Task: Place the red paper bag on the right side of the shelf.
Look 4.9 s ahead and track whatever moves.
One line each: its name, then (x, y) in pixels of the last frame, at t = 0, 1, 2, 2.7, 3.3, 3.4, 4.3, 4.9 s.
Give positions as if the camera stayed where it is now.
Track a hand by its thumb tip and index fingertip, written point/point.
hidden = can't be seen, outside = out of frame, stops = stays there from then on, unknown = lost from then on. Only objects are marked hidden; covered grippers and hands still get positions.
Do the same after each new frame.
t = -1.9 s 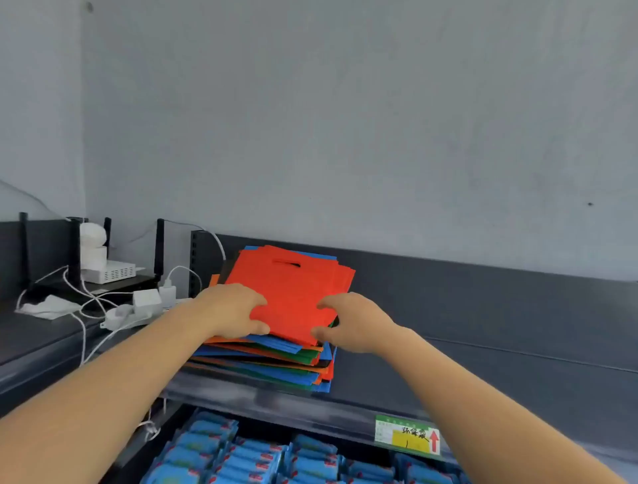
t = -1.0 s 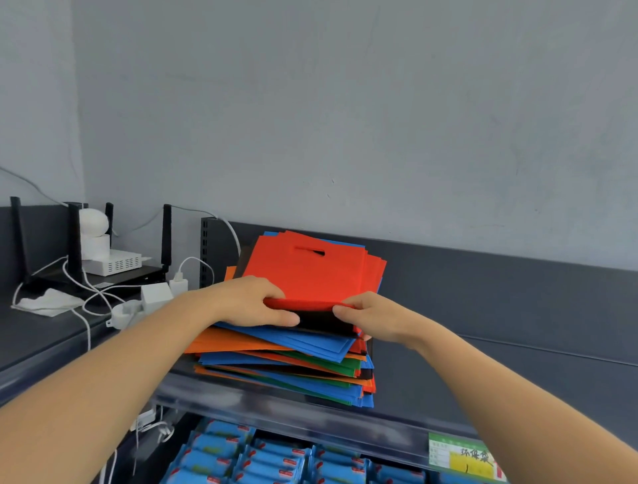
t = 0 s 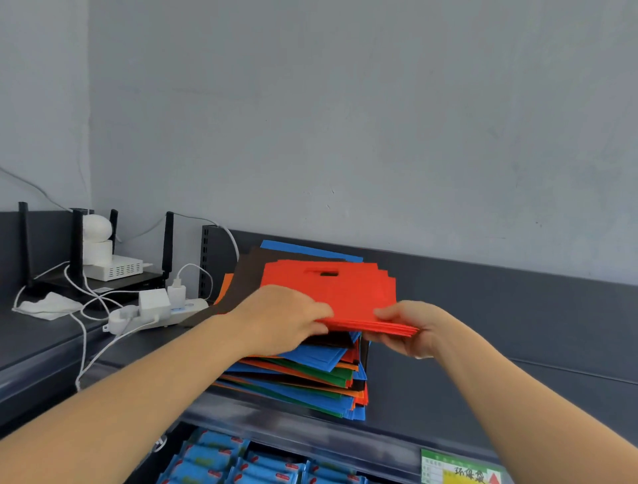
red bags with cut-out handle: (331, 296) (394, 276) outside outside outside outside outside outside
left hand: (328, 323)/(331, 314) (337, 258)/(338, 250) outside outside outside outside outside outside
right hand: (370, 312)/(370, 318) (470, 277)/(461, 273) outside outside outside outside outside outside

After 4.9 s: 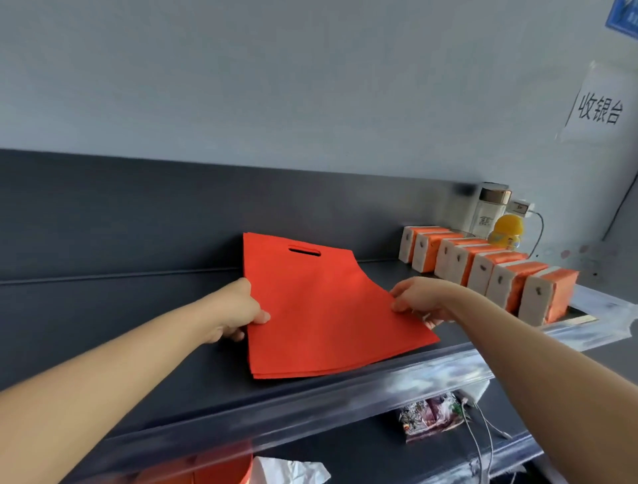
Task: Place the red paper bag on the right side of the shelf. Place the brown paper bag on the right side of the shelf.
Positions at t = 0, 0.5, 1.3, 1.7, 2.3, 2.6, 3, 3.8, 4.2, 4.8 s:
left hand: (267, 315)/(264, 302) (267, 321)/(248, 297) (187, 323)/(170, 304) outside unknown
right hand: (395, 310)/(385, 306) (391, 318)/(385, 309) (297, 287)/(287, 265) (104, 315)/(104, 272) outside unknown

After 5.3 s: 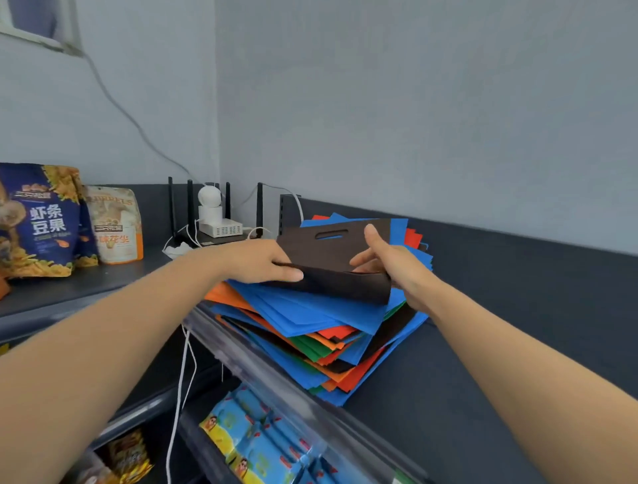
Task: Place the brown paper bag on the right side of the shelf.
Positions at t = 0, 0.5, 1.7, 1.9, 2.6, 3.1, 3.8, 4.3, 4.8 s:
brown bags with cut-out handle: (334, 257) (352, 254) (403, 233) (478, 240) hidden hidden hidden hidden hidden
left hand: (302, 275)/(285, 286) (317, 279)/(308, 281) (320, 233)/(324, 229) (372, 240)/(377, 234) outside unknown
right hand: (365, 225)/(350, 266) (390, 231)/(378, 270) (488, 255)/(491, 276) (630, 301)/(622, 322) unknown

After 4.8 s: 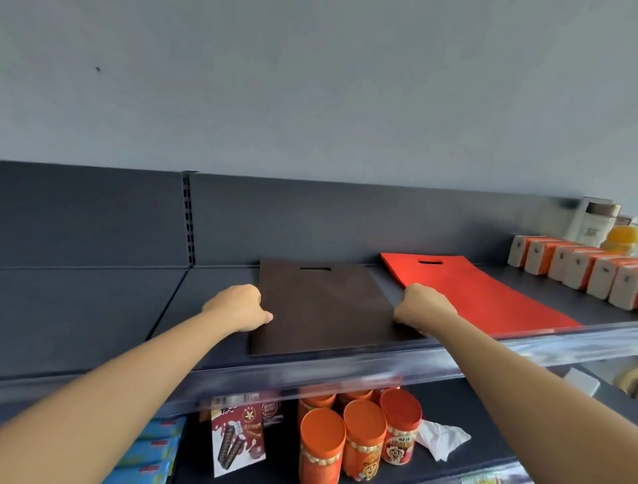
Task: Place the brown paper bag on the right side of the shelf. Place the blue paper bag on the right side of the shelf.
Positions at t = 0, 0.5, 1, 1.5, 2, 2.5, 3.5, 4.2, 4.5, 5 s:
left hand: (270, 310)/(256, 306) (186, 292)/(164, 299) outside outside unknown
right hand: (407, 314)/(409, 314) (298, 292)/(301, 282) (52, 331)/(60, 290) outside outside outside outside outside outside outside

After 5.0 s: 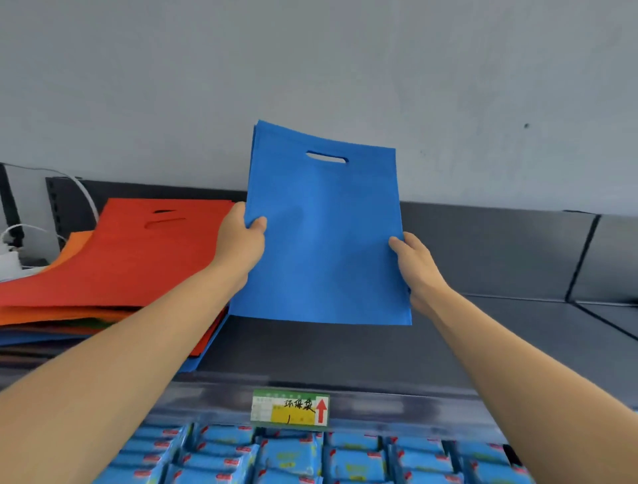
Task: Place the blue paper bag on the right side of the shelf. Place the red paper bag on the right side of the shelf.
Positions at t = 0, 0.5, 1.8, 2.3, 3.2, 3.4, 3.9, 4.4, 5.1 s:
blue bags with cut-out handle: (323, 230) (426, 277) outside outside (611, 330) stops
red bags with cut-out handle: (140, 254) (140, 254) (140, 254) (140, 254) (140, 254) (140, 254) (140, 254) (140, 254) (174, 242)
left hand: (258, 215)/(265, 209) (366, 251)/(372, 252) (584, 325)/(575, 321) (586, 341)/(571, 336) (527, 347)/(522, 360) (469, 370)/(453, 369) (270, 389)/(249, 384) (104, 358)/(84, 356) (101, 287)/(119, 261)
right hand: (393, 242)/(384, 247) (518, 283)/(508, 281) outside outside (595, 347)/(570, 321) (540, 357)/(514, 327) (361, 367)/(342, 327) (197, 320)/(205, 290) (159, 273)/(165, 281)

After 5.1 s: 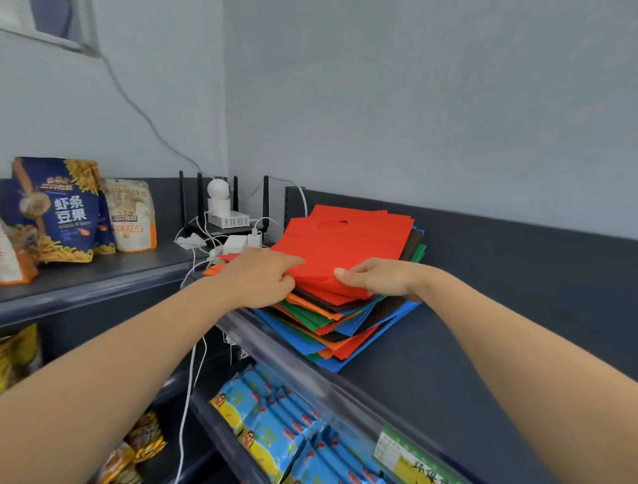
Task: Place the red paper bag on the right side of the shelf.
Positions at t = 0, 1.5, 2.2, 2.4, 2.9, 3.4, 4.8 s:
red bags with cut-out handle: (339, 250) (351, 240) (475, 241) (550, 305) outside outside outside
left hand: (291, 273)/(307, 256) (301, 227)/(292, 230) (382, 230)/(393, 222) (438, 253)/(457, 239) outside outside (329, 310)/(322, 294)
right hand: (329, 274)/(335, 281) (394, 252)/(391, 232) (620, 314)/(611, 315) outside outside outside (421, 346)/(431, 320)

